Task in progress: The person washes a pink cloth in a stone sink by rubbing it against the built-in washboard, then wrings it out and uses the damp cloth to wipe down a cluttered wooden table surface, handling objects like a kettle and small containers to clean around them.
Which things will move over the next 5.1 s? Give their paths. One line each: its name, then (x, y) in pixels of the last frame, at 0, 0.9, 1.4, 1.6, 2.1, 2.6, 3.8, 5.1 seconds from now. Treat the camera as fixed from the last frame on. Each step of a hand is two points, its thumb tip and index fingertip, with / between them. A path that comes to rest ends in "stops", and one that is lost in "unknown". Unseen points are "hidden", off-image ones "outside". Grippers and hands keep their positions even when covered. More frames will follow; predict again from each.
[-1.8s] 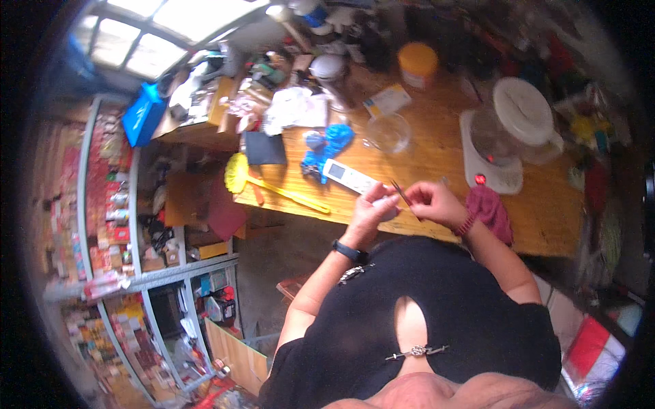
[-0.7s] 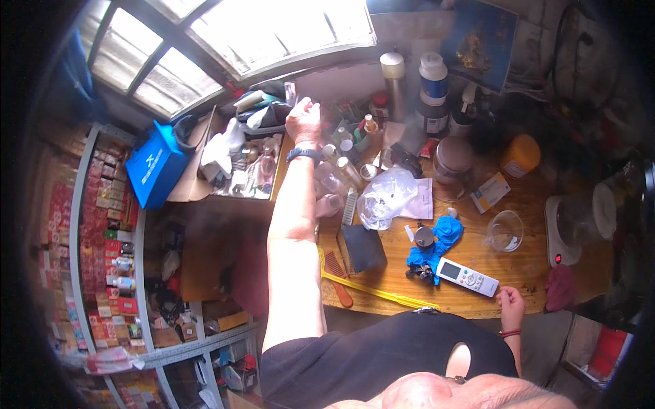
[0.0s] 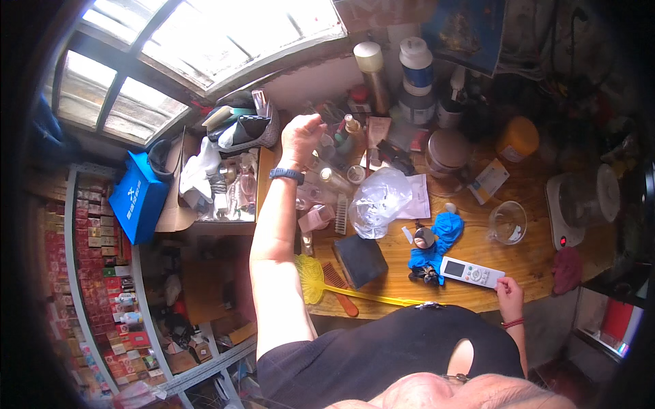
pink cloth: (567, 269) (567, 269) (567, 269) (567, 269) (567, 269) (567, 269) (513, 226) (512, 262)
clear glass bowl: (507, 222) (507, 222) (507, 222) (507, 222) (507, 222) (507, 222) (485, 215) (582, 254)
small lavender jar: hidden (294, 126) (294, 121) (287, 133) (287, 150) (299, 150) hidden hidden
left hand: (323, 126)/(319, 123) (286, 113)/(291, 110) (302, 120)/(288, 107) (299, 142)/(287, 129) (294, 160)/(290, 140) (297, 157)/(297, 131) (460, 209)/(457, 212) (565, 258)/(562, 246)
right hand: (499, 284)/(498, 281) (499, 286)/(499, 283) (500, 288)/(499, 286) (499, 287)/(499, 285) (499, 285)/(498, 283) (509, 289)/(509, 287) (518, 240)/(523, 221) (586, 259)/(587, 249)

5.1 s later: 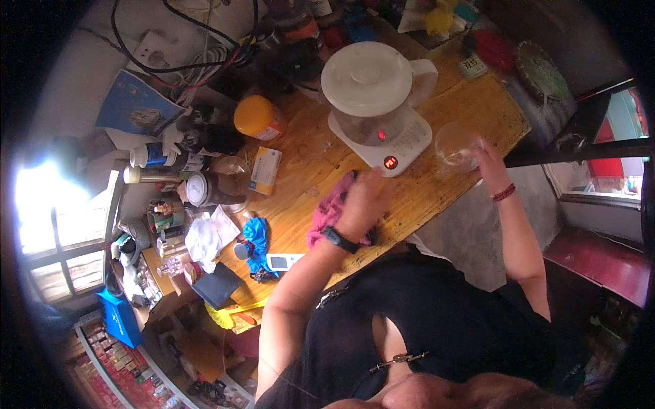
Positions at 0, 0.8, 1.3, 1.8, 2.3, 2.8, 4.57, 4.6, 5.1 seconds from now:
pink cloth: (334, 213) (334, 213) (334, 213) (334, 213) (334, 213) (334, 213) (301, 232) (310, 243) (315, 239)
white remote control: (287, 263) (287, 263) (287, 263) (287, 263) (287, 263) (287, 263) (263, 287) (264, 288) (263, 313)
clear glass bowl: (458, 146) (470, 131) (461, 133) stops
flat white and orange box: (266, 170) (266, 170) (266, 170) (274, 172) (245, 112) (236, 124) stops
left hand: (389, 185)/(379, 174) (325, 174)/(326, 164) (292, 317)/(291, 316) (310, 337)/(299, 331) (297, 330)/(286, 324) (291, 319)/(286, 318) (276, 299)/(264, 293) (277, 301)/(265, 295) (278, 313)/(262, 309)
right hand: (471, 147)/(471, 132) (495, 128)/(491, 129) (354, 206)/(351, 197) (277, 162)/(262, 162) (263, 117)/(243, 97) (326, 202)/(306, 178) (322, 228)/(302, 220) (332, 240)/(312, 234) (330, 235)/(308, 229)

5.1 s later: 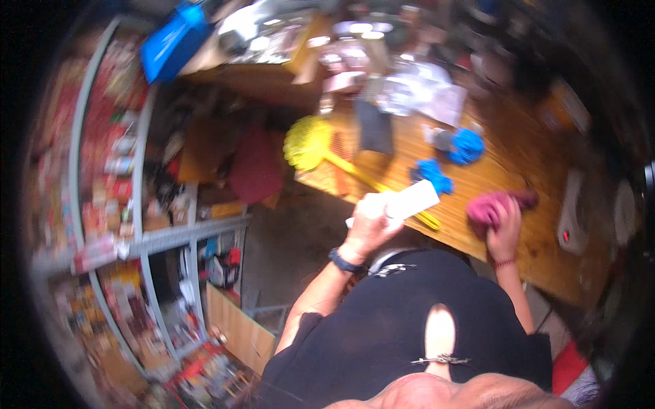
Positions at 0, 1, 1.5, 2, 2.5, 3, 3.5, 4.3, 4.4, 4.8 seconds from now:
white remote control: (397, 206) (314, 256) (280, 67) (288, 29) (280, 37) (280, 37) (280, 37) hidden hidden hidden
yellow fly swatter: (346, 167) (346, 167) (346, 167) (346, 167) (346, 167) (346, 167) (346, 154) (310, 202) (308, 216) (307, 251)
small wooden slat-back chair: hidden (313, 299) (313, 299) (313, 299) (313, 299) (313, 299) (313, 299) (328, 300) (327, 297) (333, 291)
left hand: (401, 219)/(393, 199) (328, 261)/(314, 245) (296, 260)/(286, 253) (306, 276)/(296, 269) (323, 244)/(319, 234) (366, 195)/(361, 191) (353, 268)/(350, 274) (368, 318)/(365, 319) (368, 323)/(365, 323) (373, 332)/(369, 333)
right hand: (495, 219)/(498, 200) (345, 255)/(336, 234) (296, 90)/(316, 76) (285, 50)/(307, 32) (455, 98)/(468, 82) (446, 213)/(454, 199) (429, 195)/(424, 179) (406, 248)/(408, 242) (403, 261)/(404, 254) (399, 290)/(400, 285)

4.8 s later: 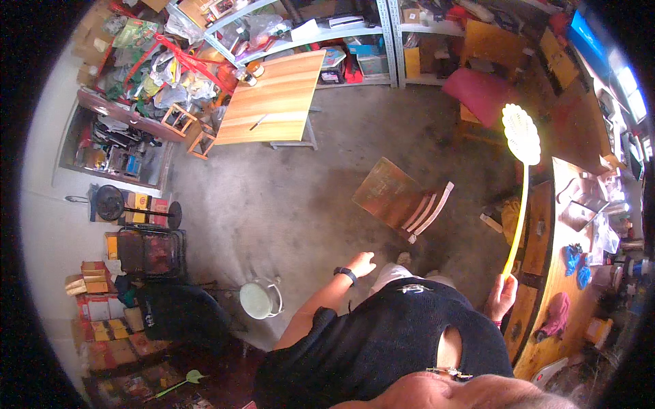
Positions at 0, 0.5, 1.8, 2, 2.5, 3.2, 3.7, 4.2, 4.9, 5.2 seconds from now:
yellow fly swatter: (525, 179) (531, 208) (309, 154) (334, 177) (339, 176) (295, 174) (299, 153) (287, 135) (274, 121) (285, 117)
left hand: (376, 263)/(370, 259) (350, 290)/(344, 287) (266, 313)/(264, 313) (269, 311)/(268, 308) (274, 280)/(271, 281) (310, 212)/(315, 209) (310, 170)/(314, 173) (290, 146)/(292, 150) (260, 129)/(254, 139) (259, 167)/(255, 172)
right hand: (501, 276)/(503, 275) (501, 265)/(490, 260) (310, 185)/(314, 187) (332, 202)/(329, 208) (350, 225)/(338, 230) (323, 228)/(313, 237) (330, 216)/(324, 225) (372, 262)/(373, 268) (398, 308)/(398, 311) (391, 310)/(392, 312)

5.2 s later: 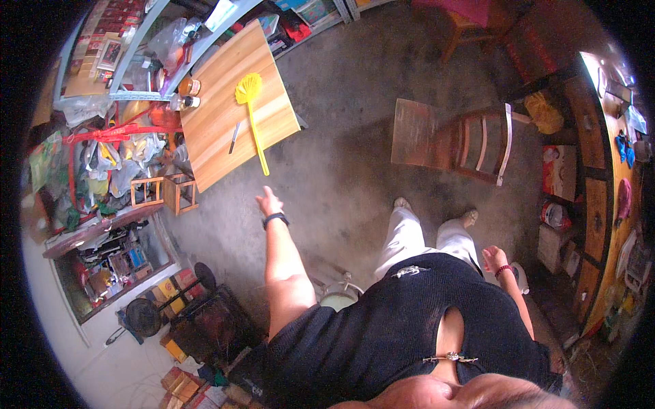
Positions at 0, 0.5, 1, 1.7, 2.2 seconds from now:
pink cloth: (623, 201) (623, 201) (623, 201) (612, 190) (597, 187)
left hand: (263, 188)/(260, 195) (421, 230)/(415, 215) (475, 203)/(470, 192) (571, 132)/(566, 123) (580, 130)/(577, 127)
right hand: (483, 249)/(483, 250) (495, 253)/(494, 252) (527, 262)/(522, 263) (616, 204)/(613, 201) (632, 147)/(629, 149)

